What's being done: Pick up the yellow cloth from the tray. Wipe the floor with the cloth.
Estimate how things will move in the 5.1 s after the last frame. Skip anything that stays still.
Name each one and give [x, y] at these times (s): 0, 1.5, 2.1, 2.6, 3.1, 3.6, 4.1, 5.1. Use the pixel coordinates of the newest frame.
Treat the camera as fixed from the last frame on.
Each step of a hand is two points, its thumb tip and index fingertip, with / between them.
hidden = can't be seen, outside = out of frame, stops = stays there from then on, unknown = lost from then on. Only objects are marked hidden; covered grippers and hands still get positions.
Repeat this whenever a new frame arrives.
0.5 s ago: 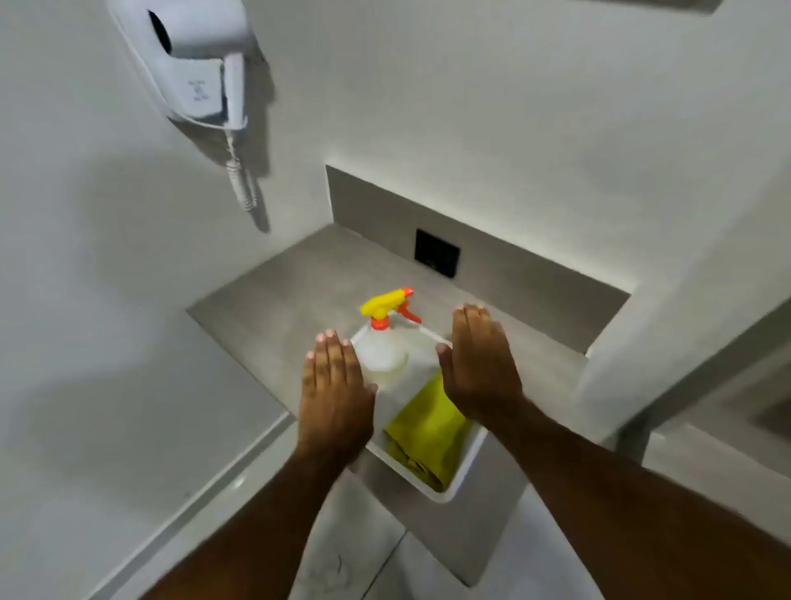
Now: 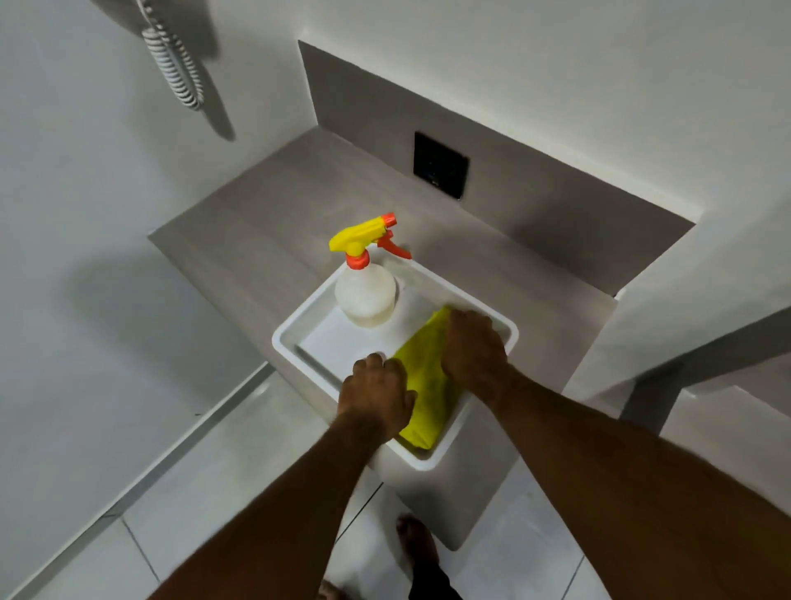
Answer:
yellow cloth: [424, 377] [317, 515] [337, 492] [346, 501] [316, 473] [302, 478] [318, 499] [312, 485]
left hand: [414, 391]/[389, 374] [298, 532]/[294, 526] [305, 531]/[278, 496] [302, 544]/[277, 496] [302, 542]/[276, 497] stops
right hand: [458, 339]/[456, 334] [336, 502]/[335, 493] [345, 475]/[359, 459] [333, 516]/[315, 509] [302, 479]/[291, 467] [286, 479]/[285, 459] [299, 502]/[294, 483] [297, 492]/[285, 481]

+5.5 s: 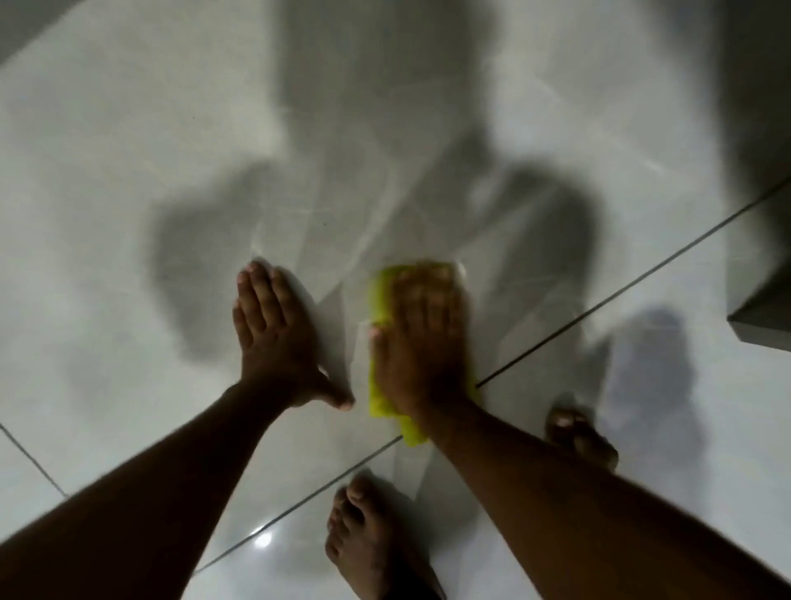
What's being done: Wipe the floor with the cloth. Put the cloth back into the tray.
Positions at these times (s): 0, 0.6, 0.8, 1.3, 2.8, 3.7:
yellow cloth: [420, 349] [486, 296] [413, 356] [463, 383] hidden hidden
left hand: [365, 410]/[271, 267] [362, 409]/[268, 267] [354, 409]/[279, 280] [425, 364]/[415, 372] unknown
right hand: [378, 325]/[401, 276] [464, 263]/[509, 237] [375, 378]/[354, 322] [516, 432]/[561, 358] unknown

